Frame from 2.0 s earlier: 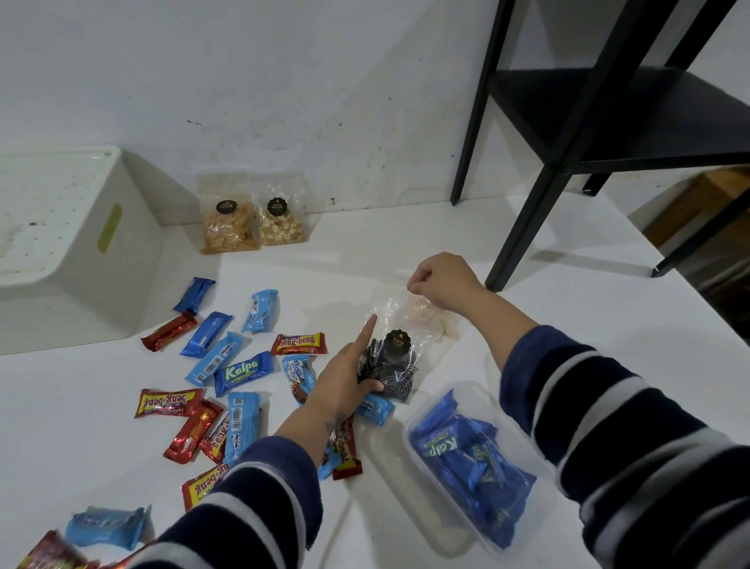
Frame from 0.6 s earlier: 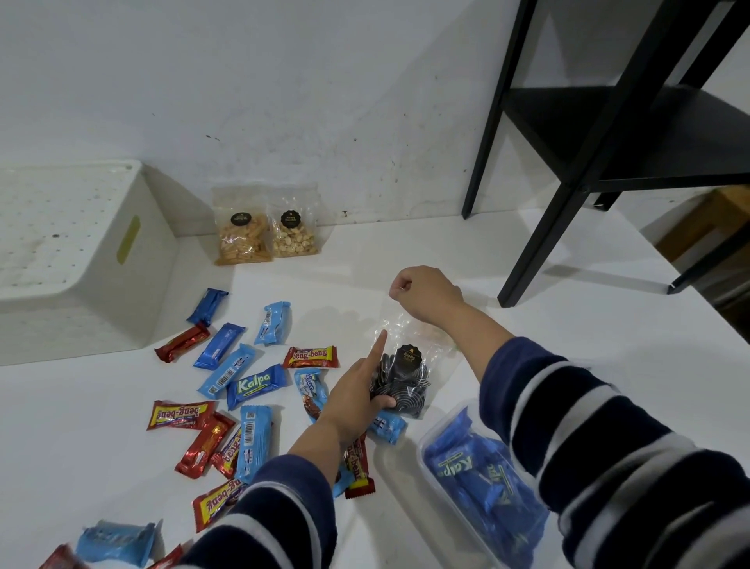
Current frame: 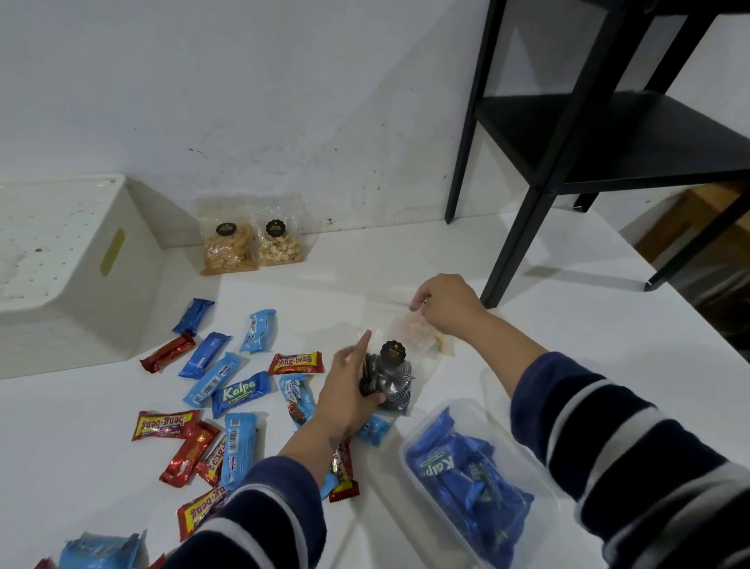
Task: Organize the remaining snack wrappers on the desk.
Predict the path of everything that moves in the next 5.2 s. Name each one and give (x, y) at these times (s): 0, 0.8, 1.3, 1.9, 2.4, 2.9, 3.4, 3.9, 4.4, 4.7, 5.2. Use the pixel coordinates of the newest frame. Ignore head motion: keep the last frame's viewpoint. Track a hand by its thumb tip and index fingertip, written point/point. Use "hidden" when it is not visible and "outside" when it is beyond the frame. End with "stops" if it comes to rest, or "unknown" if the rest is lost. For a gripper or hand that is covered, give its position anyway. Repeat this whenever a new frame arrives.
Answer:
clear bag of dark snacks: (391, 372) (394, 376) (384, 360) (353, 265) (316, 238) stops
clear bag of pastel snacks: (427, 337) (427, 337) (427, 337) (427, 337) (427, 337) (427, 337) (431, 327) (407, 347) (404, 363) (407, 365) (410, 365)
left hand: (385, 389)/(370, 329) (394, 316)/(395, 318) (380, 373)/(368, 330) (353, 327)/(322, 289) (363, 340)/(324, 290) (362, 336)/(326, 290) (427, 333)/(408, 297) (398, 368)/(383, 315) (397, 383)/(380, 324) (398, 384)/(384, 324) (402, 383)/(394, 322)
right hand: (438, 304)/(411, 309) (404, 305)/(401, 314) (395, 363)/(398, 303) (375, 267)/(356, 210) (330, 240)/(327, 195) (376, 272)/(367, 256) (446, 310)/(465, 284) (446, 296)/(444, 302) (448, 311)/(438, 311) (436, 315)/(432, 320) (433, 312)/(430, 317)

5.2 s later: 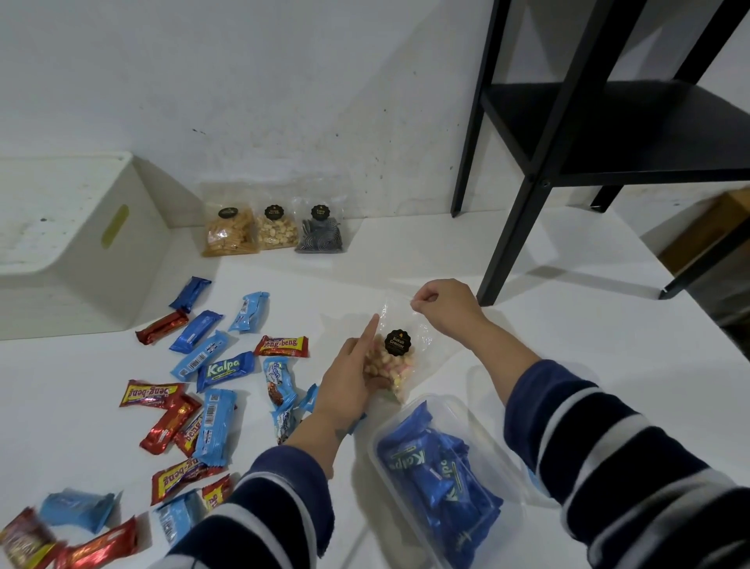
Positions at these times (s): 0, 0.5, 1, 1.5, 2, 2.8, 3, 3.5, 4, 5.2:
clear bag of pastel snacks: (394, 357) (397, 356) (399, 356) (394, 352) (393, 353) (396, 356) (394, 352) (388, 331) (382, 246) (363, 227)
left hand: (382, 374)/(376, 311) (386, 374)/(379, 309) (384, 374)/(383, 311) (375, 368)/(378, 309) (369, 366)/(374, 311) (396, 302)/(399, 307) (394, 305)/(396, 303) (371, 330)/(376, 298) (390, 357)/(347, 299) (320, 354)/(321, 341)
right hand: (419, 304)/(414, 309) (412, 294)/(407, 299) (400, 288)/(400, 292) (427, 299)/(414, 301) (439, 300)/(420, 305) (408, 299)/(404, 307) (407, 292)/(402, 300) (414, 332)/(399, 281) (408, 241)/(390, 196) (345, 347)/(353, 323)

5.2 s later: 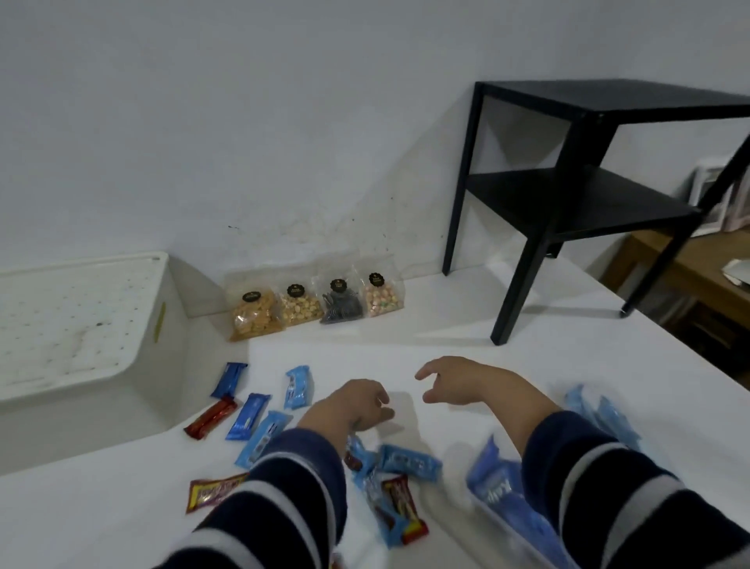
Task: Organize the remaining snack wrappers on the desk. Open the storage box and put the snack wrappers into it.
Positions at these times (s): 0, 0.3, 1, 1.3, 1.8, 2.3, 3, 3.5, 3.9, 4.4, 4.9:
white perforated box lid: (59, 323) (59, 323) (59, 323) (59, 323) (63, 337) (22, 316) outside outside outside outside outside
left hand: (393, 410)/(383, 399) (326, 457)/(322, 435) outside outside outside outside outside outside outside outside/(19, 476) (238, 340)/(233, 326)
right hand: (422, 395)/(415, 375) (379, 450)/(376, 413) outside/(10, 425) outside/(32, 352) (92, 316)/(146, 283) (72, 294)/(127, 255) outside outside/(51, 556) outside/(49, 545) (136, 525)/(194, 471) (284, 339)/(298, 319)

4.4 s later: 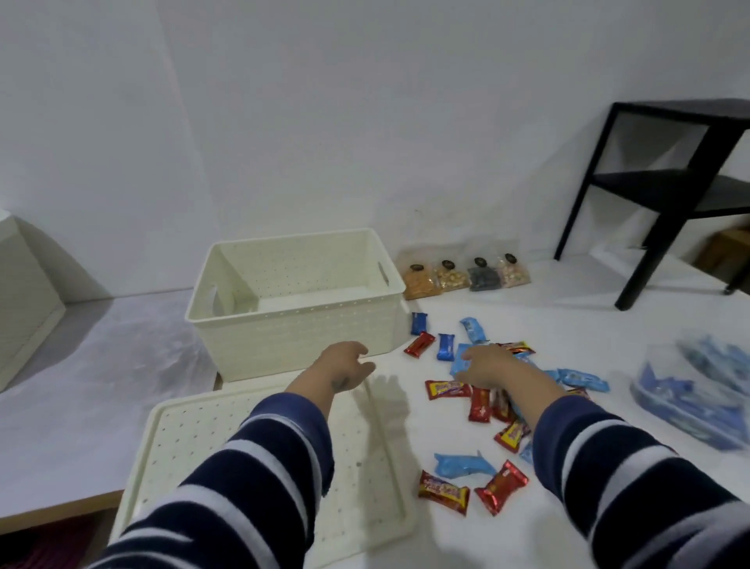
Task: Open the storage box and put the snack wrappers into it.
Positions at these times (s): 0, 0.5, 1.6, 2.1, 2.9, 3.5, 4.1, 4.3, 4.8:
clear bag of orange crackers: (420, 279) (420, 279) (419, 230) (299, 265) (261, 299) (254, 298) stops
clear bag of pale nuts: (451, 275) (451, 275) (449, 234) (351, 251) (295, 299) (291, 298) stops
left hand: (374, 361)/(363, 347) (442, 287)/(429, 281) (417, 236)/(402, 209) (299, 276)/(280, 249) (252, 294)/(248, 281) (361, 240)/(363, 235) (486, 263)/(480, 255) (492, 271)/(473, 258) (487, 281)/(470, 260)
right hand: (454, 373)/(465, 354) (473, 289)/(474, 278) (466, 233)/(458, 210) (371, 239)/(353, 218) (301, 293)/(301, 273) (402, 242)/(397, 232) (531, 258)/(524, 253) (533, 261)/(527, 258) (527, 266)/(520, 251)

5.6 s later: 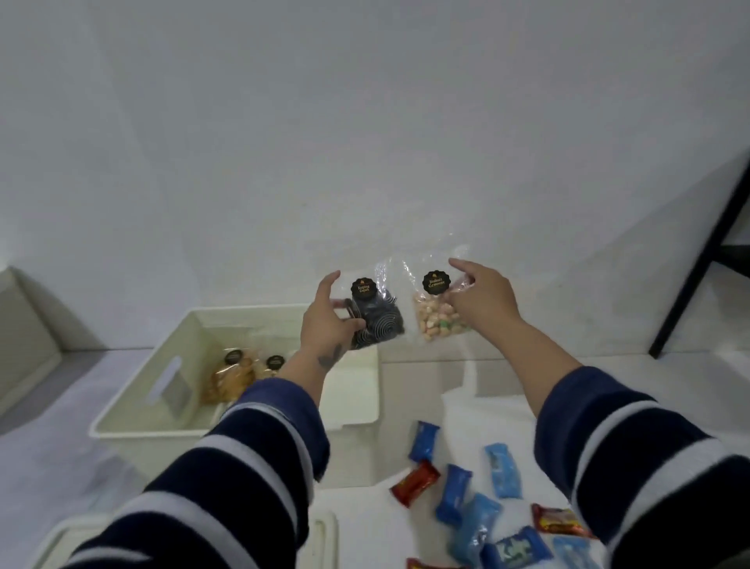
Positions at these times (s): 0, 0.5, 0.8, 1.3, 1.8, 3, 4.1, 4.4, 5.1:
clear bag of dark snacks: (373, 307) (300, 368) (310, 367) (306, 359) stops
clear bag of pastel snacks: (439, 303) (339, 357) (345, 372) (343, 372) (345, 362) stops
left hand: (361, 327)/(339, 274) (285, 379)/(280, 334) (288, 375)/(299, 336) (292, 361)/(293, 344) (421, 390)/(421, 369) outside outside outside outside
right hand: (446, 295)/(448, 257) (348, 337)/(345, 321) (350, 361)/(355, 334) (338, 349)/(338, 324) (483, 409)/(477, 387) outside outside outside outside/(639, 549)

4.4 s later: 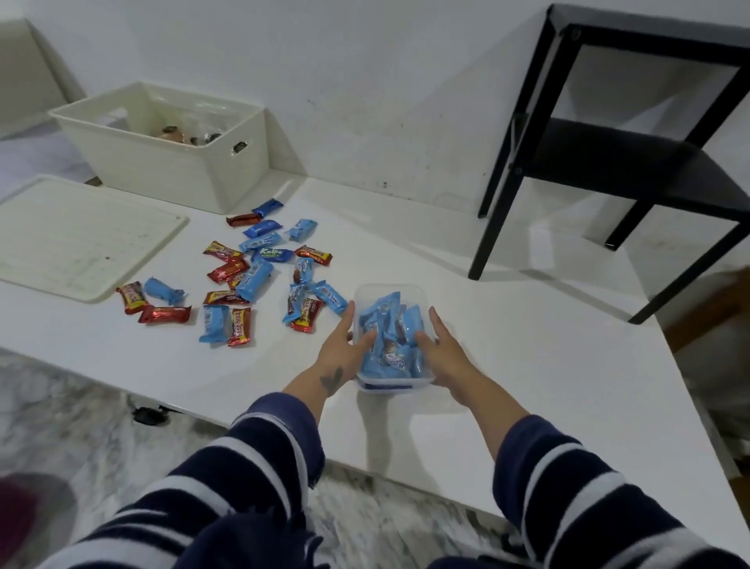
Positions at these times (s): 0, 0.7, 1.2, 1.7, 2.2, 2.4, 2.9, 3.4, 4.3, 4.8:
clear container of dark blue snacks: (390, 380) (203, 273) (118, 138) (150, 116) hidden hidden hidden hidden hidden hidden
clear container of light blue snacks: (391, 334) (193, 218) (98, 83) (144, 76) (186, 145) (188, 150) (203, 154) (203, 148) (198, 141) (198, 141)
left hand: (375, 327)/(349, 300) (177, 210)/(166, 186) (77, 68)/(69, 48) (129, 64)/(122, 47) (170, 143)/(184, 127) (171, 151)/(189, 134) (184, 153)/(198, 143) (193, 136)/(205, 129) (192, 250)/(200, 241) (199, 315)/(191, 273)
right hand: (417, 327)/(432, 304) (221, 217)/(254, 192) (130, 87)/(161, 64) (164, 78)/(188, 57) (194, 154)/(217, 135) (199, 154)/(217, 139) (208, 133)/(235, 115) (206, 123)/(233, 110) (244, 272)/(267, 261) (265, 302)/(298, 273)

